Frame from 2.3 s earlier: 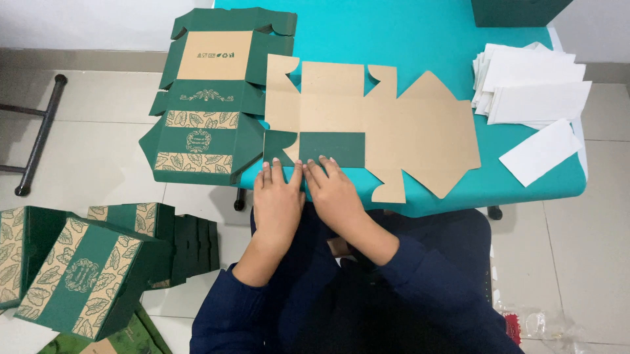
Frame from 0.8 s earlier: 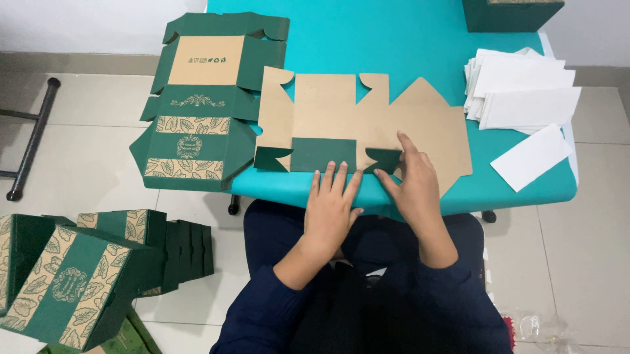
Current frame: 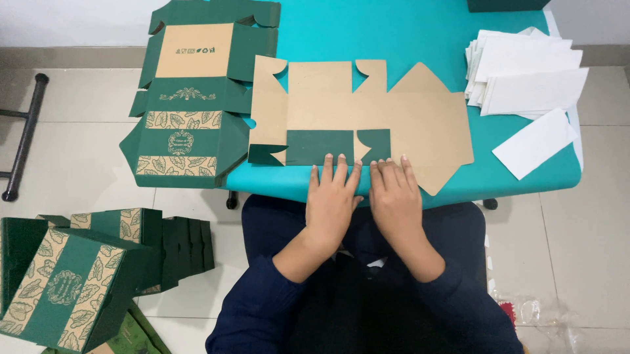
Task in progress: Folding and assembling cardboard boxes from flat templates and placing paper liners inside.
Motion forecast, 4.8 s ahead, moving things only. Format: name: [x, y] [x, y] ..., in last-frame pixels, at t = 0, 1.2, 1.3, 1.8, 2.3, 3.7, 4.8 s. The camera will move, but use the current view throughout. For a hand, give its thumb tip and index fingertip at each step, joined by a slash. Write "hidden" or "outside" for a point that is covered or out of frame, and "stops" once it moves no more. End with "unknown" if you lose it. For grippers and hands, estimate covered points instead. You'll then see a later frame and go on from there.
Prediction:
green and brown cardboard box: [352, 114] [351, 114] [351, 114] [352, 113] [350, 113] [379, 83] [353, 154]
left hand: [360, 197]/[358, 162] [361, 196]/[356, 163] [361, 196]/[357, 163] [363, 197]/[356, 163] [370, 206]/[351, 162] [347, 189]/[345, 180] [242, 198]/[240, 177]
right hand: [374, 178]/[370, 162] [422, 156]/[419, 150] [408, 168]/[403, 156] [442, 164]/[440, 154] [470, 142]/[467, 118] [361, 190]/[353, 179] [338, 241]/[321, 226]

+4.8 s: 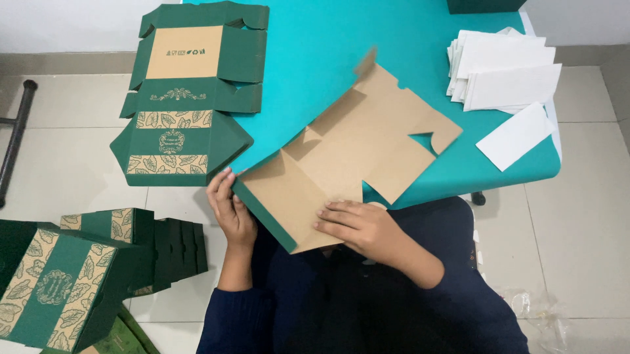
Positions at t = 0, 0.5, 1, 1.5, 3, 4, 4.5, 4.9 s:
green and brown cardboard box: [346, 149] [368, 138] [374, 140] [373, 139] [374, 138] [372, 136] [372, 129] [374, 129]
left hand: [238, 195]/[235, 174] [274, 187]/[268, 167] [283, 185]/[279, 173] [305, 200]/[279, 176] [336, 204]/[339, 169] stops
right hand: [334, 234]/[316, 221] [297, 183]/[294, 172] [294, 176]/[290, 166] [315, 195]/[313, 180] [347, 194]/[349, 170] [394, 167]/[413, 139] [381, 169]/[382, 162] [399, 178]/[397, 172]

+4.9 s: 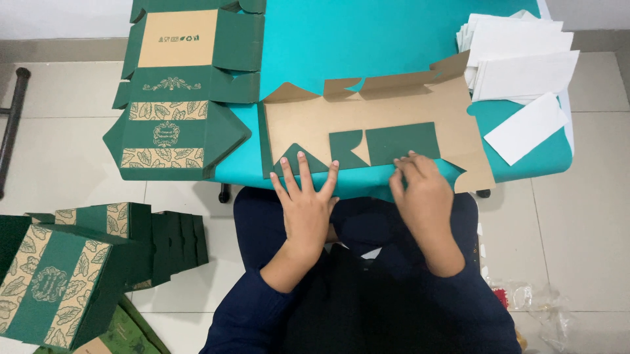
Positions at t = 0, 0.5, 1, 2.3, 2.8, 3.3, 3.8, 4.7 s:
left hand: [335, 200]/[336, 161] [335, 201]/[337, 162] [349, 208]/[332, 163] [412, 168]/[416, 139] [398, 150]/[396, 146] [401, 151]/[400, 147] [389, 161]/[387, 140] [364, 161]/[365, 159]
right hand: [400, 171]/[398, 164] [416, 188]/[417, 163] [474, 194]/[469, 174] [460, 162]/[450, 155] [454, 148]/[452, 138] [445, 149]/[430, 137] [428, 151]/[418, 140] [416, 155]/[415, 141]

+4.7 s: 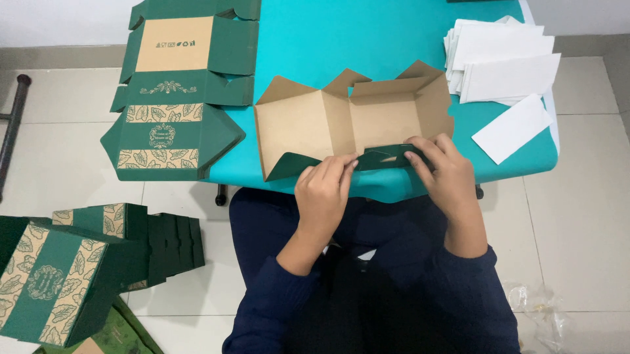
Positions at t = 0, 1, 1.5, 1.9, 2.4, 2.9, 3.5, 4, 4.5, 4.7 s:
green and brown cardboard box: [364, 122] [371, 121] [361, 106] [356, 90] [358, 84] [358, 81] [368, 82] stops
left hand: [357, 160]/[358, 158] [381, 150]/[395, 144] [333, 137]/[340, 139] [374, 165]/[352, 121] [334, 147]/[347, 127] [336, 147]/[351, 128] [351, 151]/[357, 126] [351, 149]/[357, 130] [342, 144]/[340, 139] [336, 143]/[336, 140]
right hand: [409, 154]/[408, 141] [415, 154]/[408, 149] [440, 134]/[434, 104] [388, 173]/[381, 147] [374, 124]/[370, 114] [382, 118]/[378, 113] [385, 119]/[383, 115] [377, 124]/[366, 122] [366, 131]/[359, 123] [364, 134]/[359, 125]

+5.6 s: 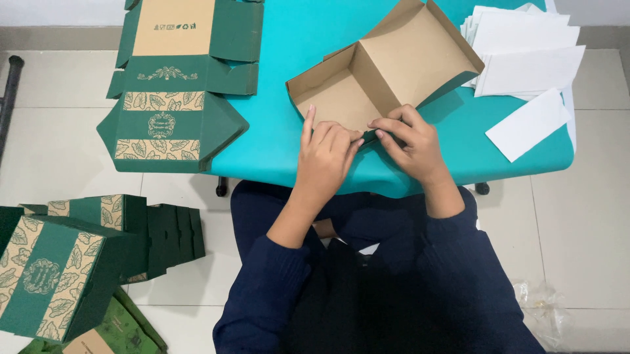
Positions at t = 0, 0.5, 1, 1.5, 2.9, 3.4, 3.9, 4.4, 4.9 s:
green and brown cardboard box: [378, 75] [375, 77] [375, 92] [370, 91] [369, 91] [369, 94] [374, 114] stops
white paper liner: [528, 125] [528, 125] [528, 125] [528, 125] [354, 131] [350, 136] stops
left hand: [361, 137]/[356, 134] [345, 129]/[343, 107] [350, 159]/[341, 102] [352, 167]/[332, 101] [353, 167]/[326, 121] [331, 150]/[322, 115] [340, 137]/[316, 102] [344, 136]/[320, 102] [340, 132]/[321, 109]
right hand: [378, 128]/[371, 123] [399, 121]/[387, 125] [425, 111]/[407, 106] [491, 178]/[501, 154] [377, 104]/[374, 102] [441, 51]/[428, 50] [433, 99]/[417, 73] [433, 106]/[422, 71] [423, 105]/[418, 70]

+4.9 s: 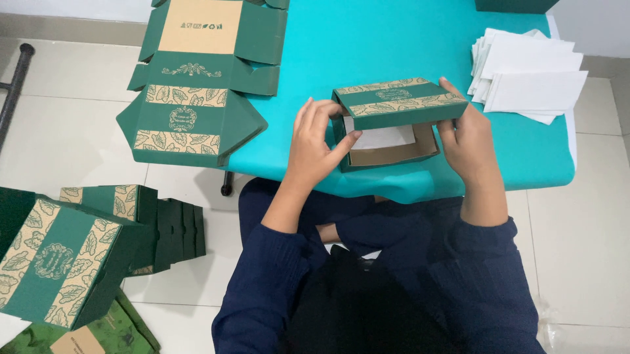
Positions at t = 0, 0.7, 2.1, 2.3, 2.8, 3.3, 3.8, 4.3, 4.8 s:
left hand: [363, 133]/[345, 110] [361, 139]/[341, 105] [346, 126]/[348, 86] [340, 124]/[348, 87] [333, 125]/[348, 88] [340, 127]/[347, 89] [335, 142]/[342, 92] [333, 140]/[338, 96] [339, 143]/[355, 115]
right hand: [444, 113]/[441, 80] [440, 121]/[440, 83] [436, 120]/[429, 86] [437, 121]/[429, 87] [440, 121]/[429, 86] [440, 123]/[430, 85] [439, 118]/[426, 91] [439, 119]/[428, 91] [438, 137]/[428, 97]

